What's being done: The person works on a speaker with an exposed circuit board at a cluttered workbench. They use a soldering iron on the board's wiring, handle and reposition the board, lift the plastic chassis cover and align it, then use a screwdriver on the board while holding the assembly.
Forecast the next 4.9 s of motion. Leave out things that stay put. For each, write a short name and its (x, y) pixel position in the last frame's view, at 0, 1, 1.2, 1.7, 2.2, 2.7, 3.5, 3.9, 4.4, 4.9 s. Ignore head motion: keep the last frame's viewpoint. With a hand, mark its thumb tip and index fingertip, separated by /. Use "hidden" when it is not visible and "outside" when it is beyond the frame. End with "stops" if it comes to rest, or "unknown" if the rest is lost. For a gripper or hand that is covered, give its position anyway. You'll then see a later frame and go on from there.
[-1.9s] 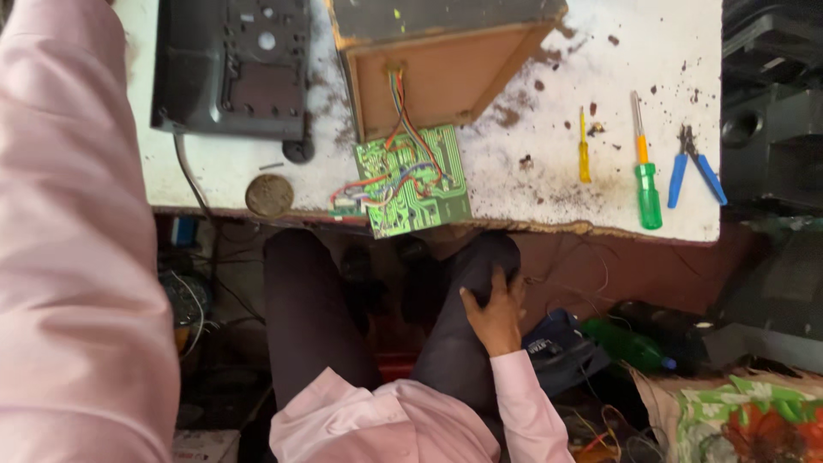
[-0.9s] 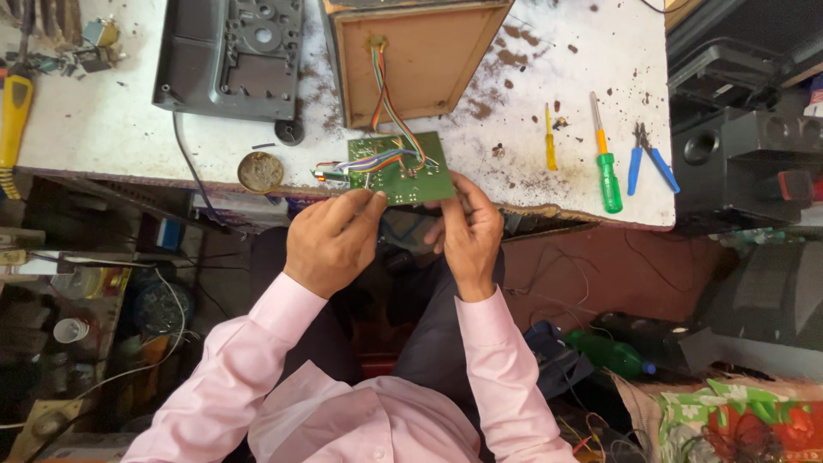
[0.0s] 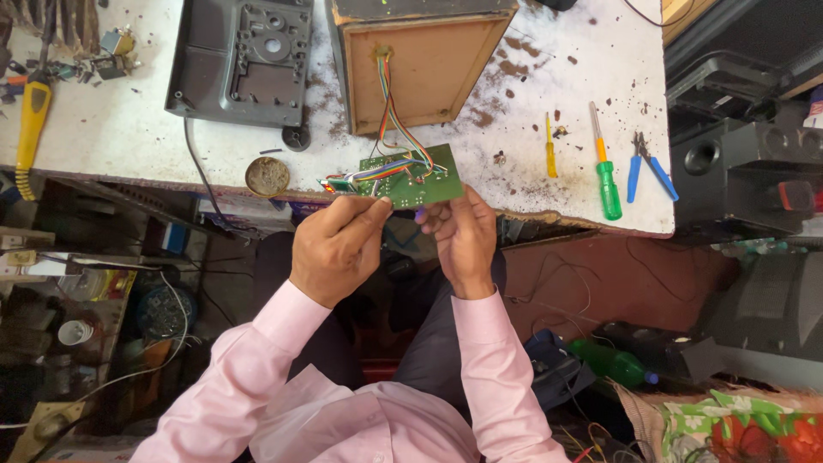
left hand: (379, 216)/(390, 202) (376, 227)/(389, 201) (376, 228)/(389, 200) (387, 224)/(391, 202) (429, 172)/(434, 157) (436, 173)/(439, 168) (436, 173)/(440, 167) (436, 174)/(440, 168) (438, 177)/(441, 172) (435, 168)/(436, 169)
right hand: (455, 191)/(437, 190) (462, 174)/(464, 162) (444, 164)/(442, 154) (447, 156)/(452, 148) (451, 163)/(455, 159) (457, 167)/(458, 167) (457, 172)/(457, 170) (456, 175)/(455, 166) (454, 178)/(457, 174) (503, 163)/(502, 165)

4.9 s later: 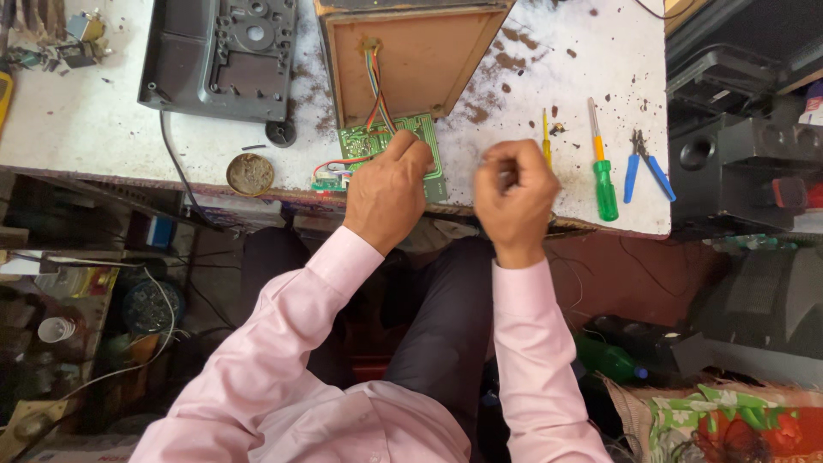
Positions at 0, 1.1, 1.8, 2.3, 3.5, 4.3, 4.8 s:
small yellow screwdriver: (547, 141) (547, 141) (547, 141) (548, 145) (459, 201) (546, 163) (546, 177)
left hand: (425, 165)/(425, 166) (428, 174)/(428, 168) (422, 176)/(429, 167) (431, 170)/(430, 167) (431, 165)/(428, 162) (429, 176)/(433, 168) (441, 171)/(444, 158)
right hand: (495, 161)/(494, 163) (445, 174)/(446, 166) (544, 155)/(551, 148) (547, 155)/(560, 155) (464, 213)/(473, 206) (548, 171)/(560, 171) (150, 211)/(107, 187)

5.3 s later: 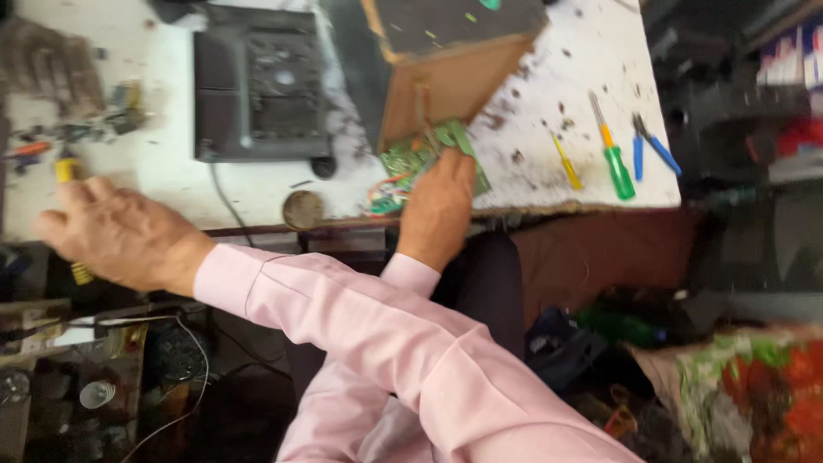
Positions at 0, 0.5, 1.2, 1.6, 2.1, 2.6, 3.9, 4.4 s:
yellow soldering iron: (68, 175) (312, 256) (577, 236) (526, 245) (520, 243) (517, 243) (528, 242) (564, 242)
left hand: (463, 184)/(468, 171) (459, 178)/(463, 172) (459, 174)/(456, 169) stops
right hand: (26, 203)/(30, 201) (384, 282)/(365, 255) (611, 258)/(597, 239) (538, 257)/(543, 246) (534, 254)/(539, 243) (530, 252)/(535, 239) (544, 250)/(549, 236) (579, 261)/(588, 243)

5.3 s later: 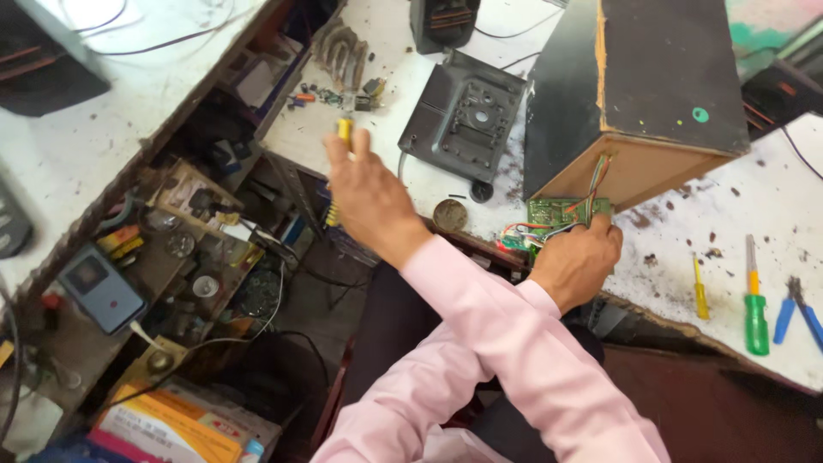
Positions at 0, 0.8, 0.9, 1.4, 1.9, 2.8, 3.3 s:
yellow soldering iron: (345, 131) (327, 124) stops
left hand: (604, 249)/(607, 240) (539, 300)/(545, 291) (479, 314)/(483, 304) (368, 335)/(364, 324) (469, 206)/(461, 187) (699, 76)/outside (705, 44)/outside
right hand: (330, 171)/(331, 131) (413, 326)/(410, 305) (505, 360)/(499, 349) (608, 438)/(612, 430) (734, 284)/(730, 279) (647, 93)/(638, 100) (631, 70)/(629, 76)

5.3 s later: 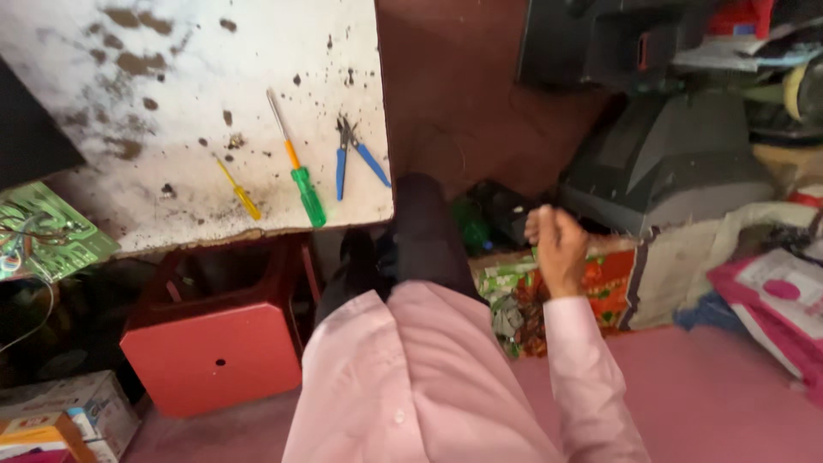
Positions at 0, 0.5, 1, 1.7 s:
right hand: (544, 200)/(532, 207) (575, 100)/(575, 104) outside outside

